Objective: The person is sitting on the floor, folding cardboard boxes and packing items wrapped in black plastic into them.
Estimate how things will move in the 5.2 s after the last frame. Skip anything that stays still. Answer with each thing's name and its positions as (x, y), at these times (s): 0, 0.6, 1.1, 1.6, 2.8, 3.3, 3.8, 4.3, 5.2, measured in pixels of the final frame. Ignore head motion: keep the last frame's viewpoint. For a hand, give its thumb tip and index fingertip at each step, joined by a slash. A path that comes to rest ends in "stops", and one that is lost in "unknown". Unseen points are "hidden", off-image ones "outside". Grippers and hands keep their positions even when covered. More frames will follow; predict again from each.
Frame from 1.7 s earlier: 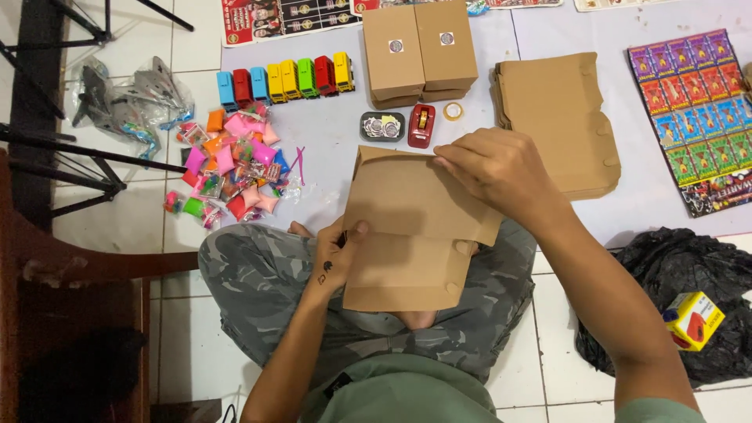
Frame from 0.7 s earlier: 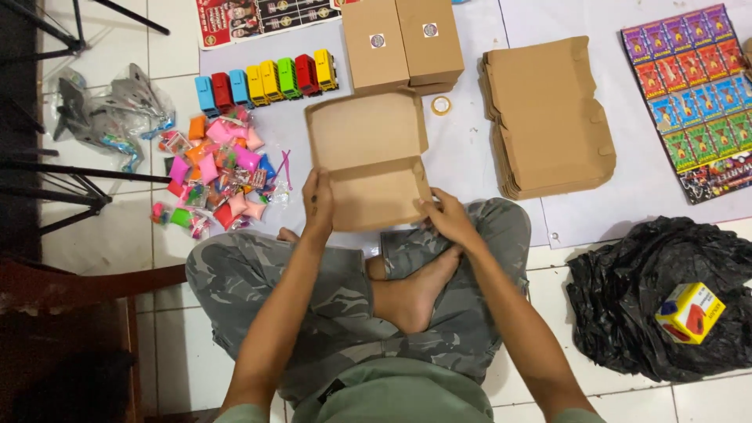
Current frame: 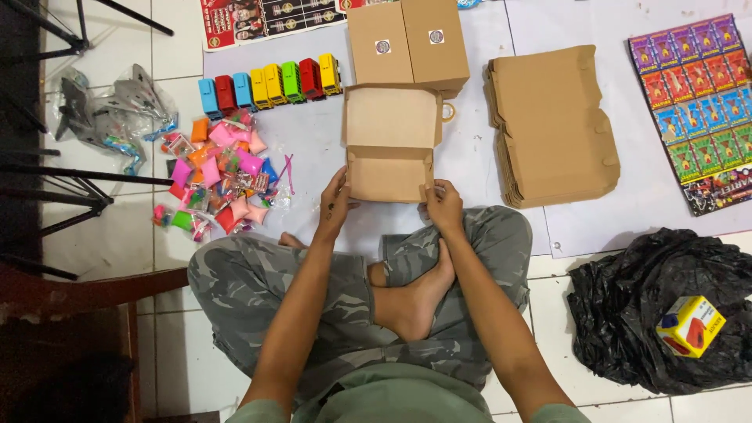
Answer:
small yellow product box: (691, 327) (691, 327) (691, 327) (691, 327) (691, 327) (691, 327) (697, 320) (740, 354) (611, 266)
left hand: (347, 182)/(345, 166) (345, 183)/(338, 172) (381, 208)/(383, 194) (405, 241)/(407, 238) (364, 247)/(357, 238) (362, 245)/(353, 242) (507, 238)/(500, 232) (608, 308)/(608, 293) (596, 252)/(598, 249)
right hand: (427, 189)/(431, 182) (435, 185)/(439, 179) (452, 180)/(459, 172) (448, 189)/(458, 173) (410, 236)/(414, 224) (448, 241)/(447, 222) (660, 310)/(714, 324) (686, 334)/outside (654, 303)/(667, 303)

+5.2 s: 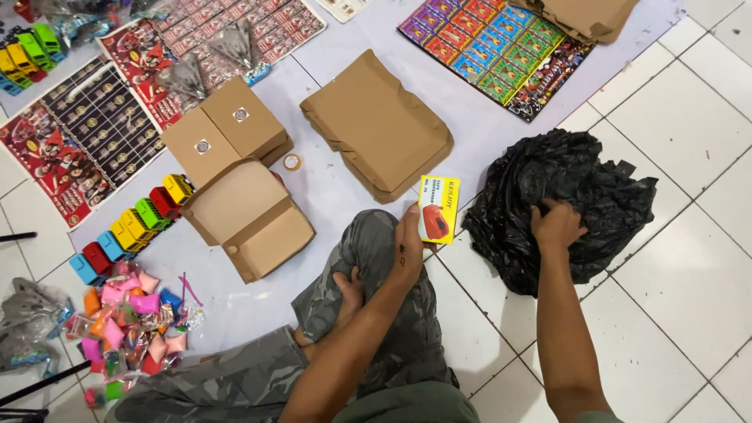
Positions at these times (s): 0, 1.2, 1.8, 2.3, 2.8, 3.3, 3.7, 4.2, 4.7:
small yellow product box: (438, 209) (403, 221) (573, 200) (570, 209) stops
small black plastic bag: hidden (368, 195) (345, 224) (311, 241) (209, 299) (199, 319) (225, 314) (221, 313) (105, 296)
left hand: (417, 206)/(430, 200) (388, 237)/(377, 210) (344, 246)/(342, 226) (268, 290)/(280, 285) (181, 324)/(141, 306) (169, 332)/(166, 327) (177, 338)/(172, 344) (182, 323)/(168, 322) (58, 343)/(44, 343)
right hand: (534, 208)/(544, 202) (424, 237)/(426, 201) (574, 208)/(597, 213) (353, 206)/(352, 190) (252, 248)/(233, 261) (234, 299)/(215, 262) (258, 273)/(261, 260) (249, 289)/(228, 269) (159, 261)/(143, 240)

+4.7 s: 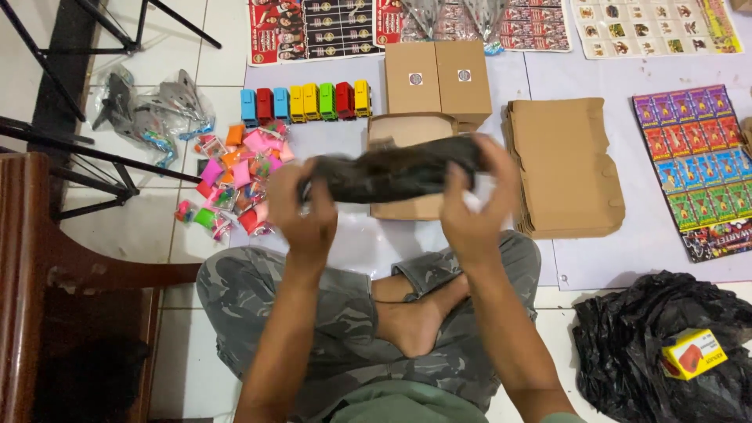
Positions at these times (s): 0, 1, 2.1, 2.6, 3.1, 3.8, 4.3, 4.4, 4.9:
small black plastic bag: (394, 172) (373, 173) (425, 233) (404, 222) (406, 229) (402, 232) (402, 235) (403, 237) (379, 239)
pink plastic toy knife: (316, 183) (316, 183) (316, 183) (316, 183) hidden hidden (317, 166) (314, 162) (334, 158)
thin pink plastic clay tool: (320, 192) (320, 192) (320, 192) (320, 192) hidden hidden hidden hidden (338, 182)
left hand: (320, 179)/(320, 172) (324, 192)/(319, 174) (249, 157)/(228, 144) (284, 160)/(270, 143) (325, 162)/(320, 162) (317, 184)/(320, 183) (310, 176)/(307, 177) (309, 171)/(306, 172) (331, 168)/(335, 171)
right hand: (454, 176)/(468, 153) (430, 202)/(435, 184) (456, 233)/(480, 179) (445, 224)/(449, 177) (445, 222)/(446, 189) (440, 225)/(441, 196) (442, 230)/(444, 202) (443, 230)/(445, 203) (410, 231)/(407, 205)

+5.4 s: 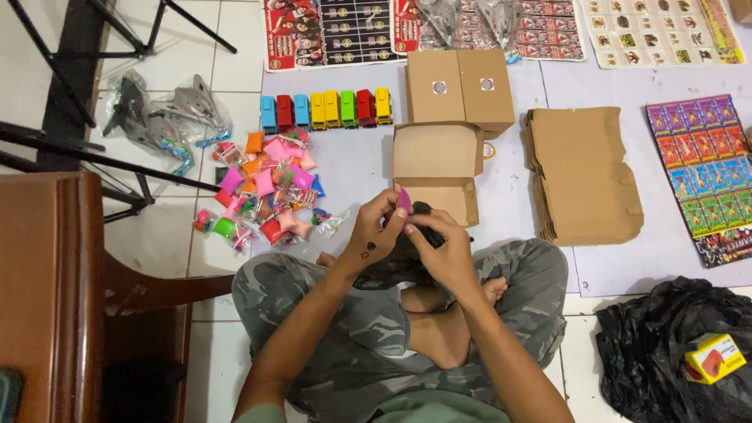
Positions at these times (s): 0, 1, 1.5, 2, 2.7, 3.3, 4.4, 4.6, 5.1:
small black plastic bag: (399, 256) (393, 269) (404, 279) (412, 274) (396, 267) (408, 283) (413, 272) (448, 250) (428, 296)
pink plastic toy knife: (404, 201) (431, 202) (438, 210) (445, 223) (436, 216) (446, 236) (454, 204) (447, 205) (442, 224)
thin pink plastic clay tool: (399, 207) (330, 175) (327, 182) (323, 190) stops
bright pink clay packet: (264, 182) (264, 182) (264, 182) (264, 182) (264, 182) (282, 176) (368, 205) (421, 240) (449, 251)
left hand: (406, 204)/(407, 214) (330, 183)/(326, 185) (331, 188)/(324, 186) (272, 171)/(263, 167) (305, 171)/(281, 165) (280, 174)/(275, 175) (369, 192)/(378, 202) (423, 220)/(431, 200) (461, 243)/(458, 252)
right hand: (407, 228)/(407, 218) (437, 232)/(431, 252) (449, 234)/(444, 261) (457, 252)/(447, 266) (446, 241)/(436, 251) (458, 263)/(448, 273) (456, 229)/(446, 245) (451, 235)/(443, 247) (452, 264)/(442, 251)

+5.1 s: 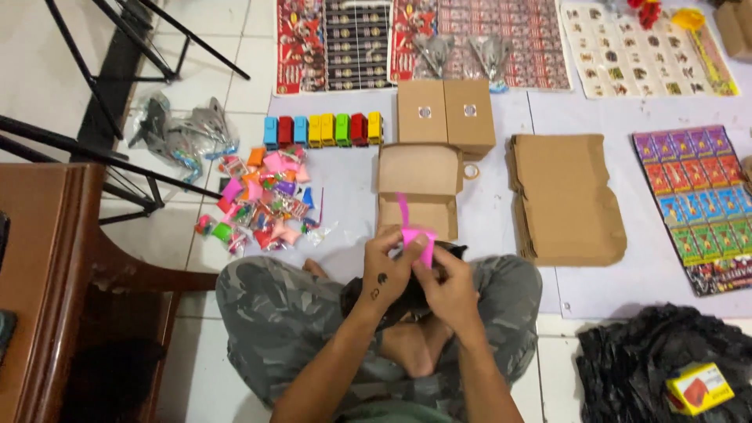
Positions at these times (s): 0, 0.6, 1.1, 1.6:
small black plastic bag: (402, 291) (407, 318) (426, 310) (405, 333)
pink plastic toy knife: (404, 213) (401, 214) (406, 231) (367, 233)
bright pink clay packet: (418, 246) (426, 262) (428, 273) (419, 272)
left hand: (427, 235)/(426, 245) (424, 242)/(429, 239) (431, 268)/(436, 260) (401, 279)/(405, 266)
right hand: (425, 262)/(416, 249) (430, 270)/(417, 271) (445, 257)/(438, 256) (436, 260)/(434, 260)

